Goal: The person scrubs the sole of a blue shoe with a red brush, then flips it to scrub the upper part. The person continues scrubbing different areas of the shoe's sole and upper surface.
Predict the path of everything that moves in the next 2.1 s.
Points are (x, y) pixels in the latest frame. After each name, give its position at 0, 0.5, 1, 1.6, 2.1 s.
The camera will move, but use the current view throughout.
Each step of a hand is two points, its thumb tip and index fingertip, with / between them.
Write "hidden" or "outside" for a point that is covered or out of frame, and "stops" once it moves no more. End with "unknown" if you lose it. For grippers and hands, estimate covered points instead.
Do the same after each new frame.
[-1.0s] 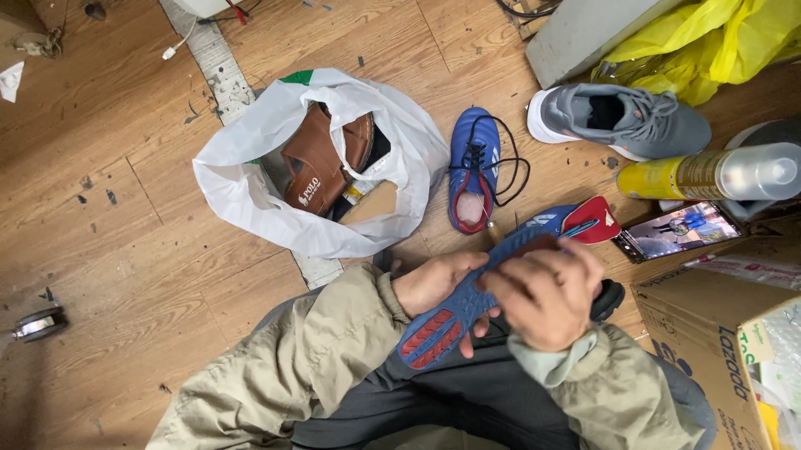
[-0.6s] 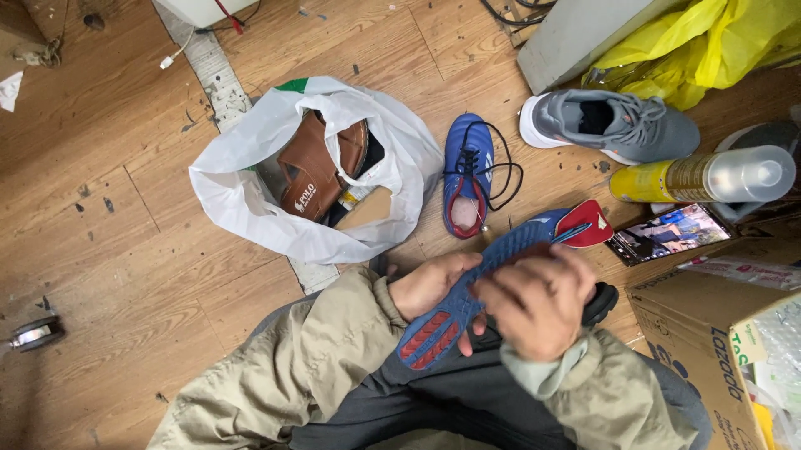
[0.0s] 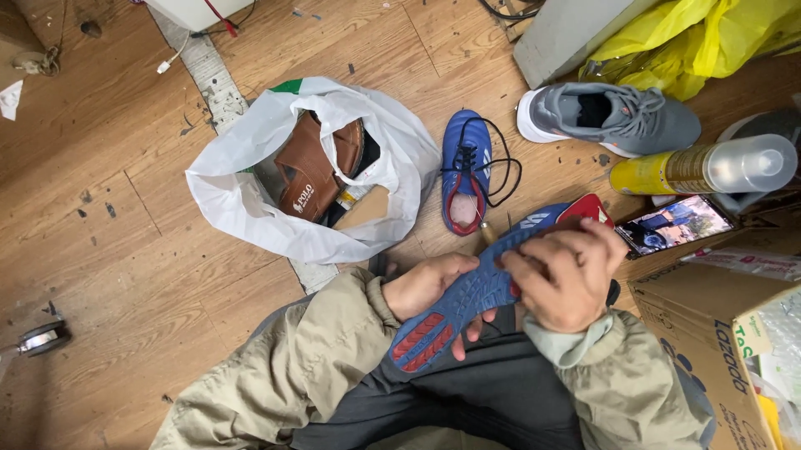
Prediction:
blue shoe sole with red tread: (462, 300) (456, 310) (480, 300) (493, 312) (484, 274)
left hand: (477, 259)/(500, 303) (480, 264)/(496, 299) (478, 270)/(506, 307) (485, 292)/(509, 333) (472, 280)/(498, 244)
right hand: (491, 270)/(499, 268) (461, 320)/(473, 298) (539, 238)/(534, 244) (525, 262)/(534, 260) (567, 232)/(567, 231)

